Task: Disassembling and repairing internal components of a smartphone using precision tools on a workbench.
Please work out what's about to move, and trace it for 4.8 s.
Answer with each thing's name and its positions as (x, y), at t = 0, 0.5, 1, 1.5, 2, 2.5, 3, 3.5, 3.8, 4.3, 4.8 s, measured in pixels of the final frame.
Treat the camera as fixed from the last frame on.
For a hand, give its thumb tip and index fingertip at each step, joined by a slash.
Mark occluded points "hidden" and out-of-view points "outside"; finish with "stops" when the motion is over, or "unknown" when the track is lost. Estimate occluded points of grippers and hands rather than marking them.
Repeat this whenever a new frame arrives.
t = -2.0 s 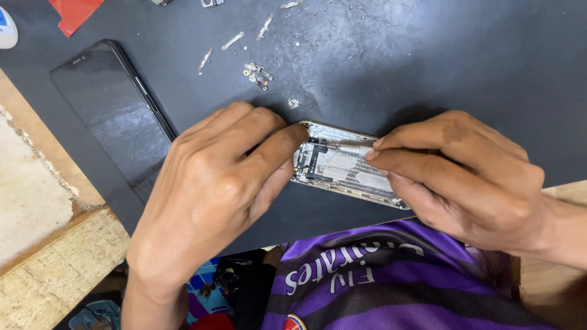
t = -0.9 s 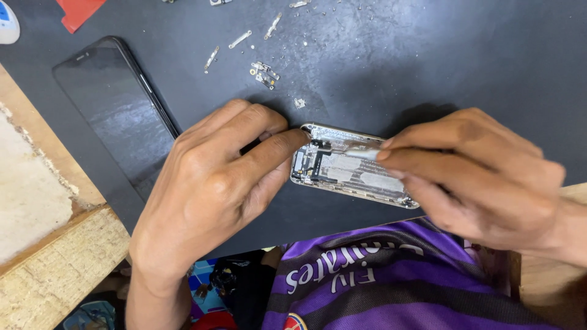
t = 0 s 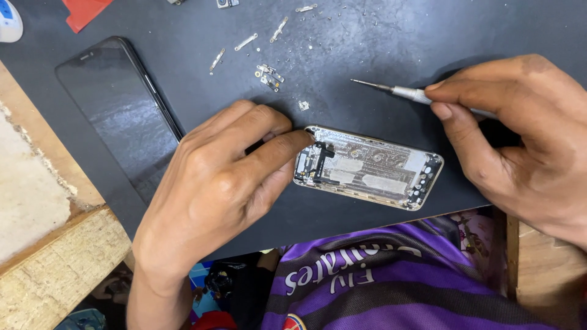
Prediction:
silver precision screwdriver with red cap: (442, 101) (444, 100) (446, 93) (445, 91) (447, 89) (415, 156) (391, 153) (388, 154) (386, 155) (385, 159) (383, 155)
right hand: (438, 99)/(438, 89) (441, 109)/(442, 95) (438, 95)/(439, 94) (440, 93)/(440, 90) (444, 90)/(438, 85) (419, 165)/(410, 154) (397, 166)/(381, 154) (394, 165)/(378, 155) (388, 163)/(374, 156) (383, 166)/(372, 159) (385, 157)/(373, 151)

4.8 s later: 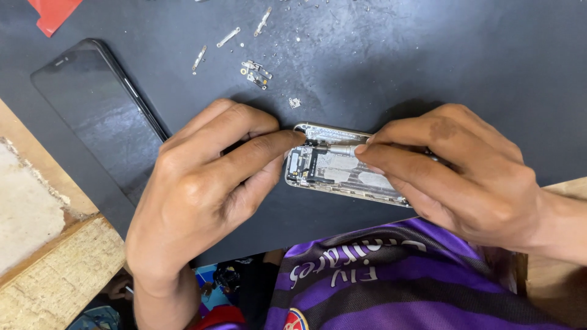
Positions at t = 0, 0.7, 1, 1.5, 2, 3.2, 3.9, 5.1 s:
left hand: (289, 147)/(300, 138) (282, 149)/(297, 137) (286, 149)/(300, 136) (286, 150)/(300, 136) (284, 149)/(301, 134) (284, 155)/(286, 131) (283, 154)/(287, 130) (282, 158)/(286, 133)
right hand: (380, 156)/(367, 151) (372, 150)/(365, 139) (372, 154)/(367, 133) (361, 166)/(376, 139) (360, 165)/(373, 137) (372, 156)/(376, 132) (368, 164)/(373, 140) (359, 169)/(365, 148)

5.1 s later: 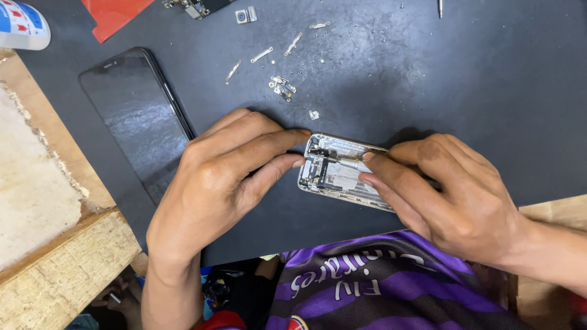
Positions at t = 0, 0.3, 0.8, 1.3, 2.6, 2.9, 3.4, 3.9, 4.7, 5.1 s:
silver precision screwdriver with red cap: (382, 169) (382, 170) (394, 168) (368, 183) (353, 198) (423, 209) (414, 224) (397, 221) (402, 205) (396, 208)
opened silver phone housing: (362, 174) (363, 176) (359, 184) (345, 181) (332, 181) (320, 184) (321, 181) (326, 174) (328, 171) (328, 170)
left hand: (302, 160)/(306, 138) (301, 162)/(307, 137) (296, 167)/(303, 139) (288, 168)/(295, 140) (283, 163)/(286, 145) (275, 166)/(277, 148) (275, 196)/(268, 170) (283, 185)/(280, 171) stops
right hand: (367, 176)/(373, 157) (367, 177)/(374, 161) (385, 175)/(390, 156) (351, 181)/(333, 154) (333, 210)/(327, 181) (415, 223)/(416, 202) (401, 241)/(404, 228) (377, 237)/(384, 216) (387, 219)/(395, 198) (384, 220)/(385, 202)

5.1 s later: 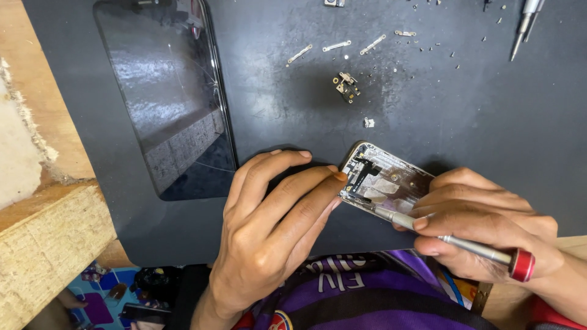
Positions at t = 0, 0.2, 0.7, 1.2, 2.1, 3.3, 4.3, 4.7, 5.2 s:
silver precision screwdriver with red cap: (435, 233) (434, 233) (437, 228) (438, 227) (433, 227) (434, 221) (434, 216) (449, 216) (445, 217)
left hand: (337, 190)/(341, 182) (337, 192)/(342, 191) (339, 195)/(343, 194) (339, 195)/(343, 194) (339, 194)/(344, 192) (345, 196)/(344, 190) (345, 197)/(348, 200) (348, 199)/(347, 200) (340, 190)/(347, 198)
right hand: (420, 243)/(423, 225) (420, 243)/(423, 225) (421, 241)/(427, 219) (425, 238)/(430, 215) (420, 240)/(425, 216) (420, 236)/(429, 209) (423, 231)/(427, 208) (440, 220)/(442, 211) (434, 222)/(439, 215)

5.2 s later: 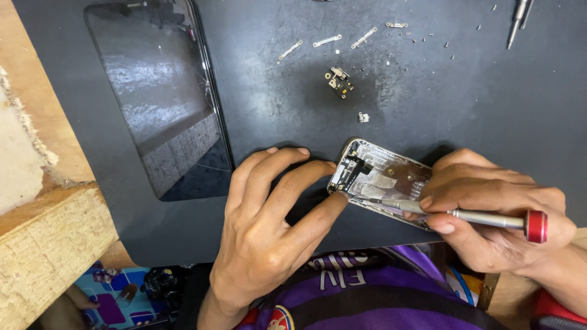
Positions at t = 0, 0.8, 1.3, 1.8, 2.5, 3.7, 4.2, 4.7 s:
silver precision screwdriver with red cap: (442, 212) (440, 206) (439, 202) (437, 203) (448, 203) (450, 178) (448, 175) (444, 174)
opened silver phone housing: (388, 183) (390, 182) (390, 184) (390, 181) (393, 179) (398, 183) stops
left hand: (333, 188)/(340, 196) (338, 187)/(347, 193) (340, 190)/(345, 194) (340, 189)/(347, 191) (340, 187)/(350, 194) stops
right hand: (431, 217)/(436, 211) (432, 214)/(432, 207) (428, 210)/(428, 196) (428, 213)/(425, 197) (443, 210)/(431, 197) (445, 186)/(443, 168) (443, 185)/(444, 168) (439, 186)/(436, 168)

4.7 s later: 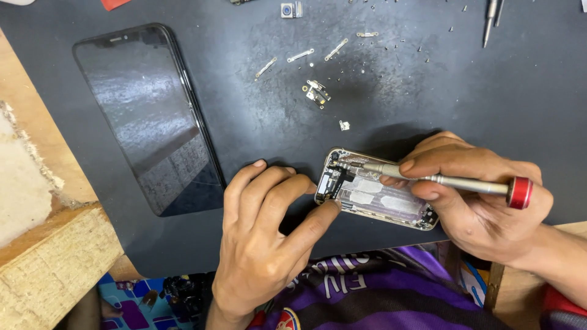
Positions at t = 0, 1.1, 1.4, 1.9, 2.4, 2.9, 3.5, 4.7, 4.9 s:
silver precision screwdriver with red cap: (426, 177) (427, 179) (442, 175) (457, 174) (438, 173) (440, 169) (471, 157) (552, 82) (548, 82)
opened silver phone housing: (379, 189) (381, 188) (385, 189) (390, 191) (389, 194) (390, 196) (397, 208) (394, 216) (392, 217)
left hand: (320, 204)/(335, 201) (329, 199)/(332, 205) (331, 201)/(332, 209) (334, 213)/(333, 211) (328, 228)/(335, 214) (325, 226)/(333, 221) (352, 257)/(341, 214) (336, 237)/(325, 215) (333, 231)/(326, 213)
right hand: (420, 189)/(418, 171) (425, 188)/(422, 169) (443, 180)/(430, 168) (460, 180)/(442, 167) (437, 181)/(436, 166) (443, 175)/(438, 158) (480, 159)/(460, 146) (525, 59)/(584, 99) (525, 58)/(580, 89)

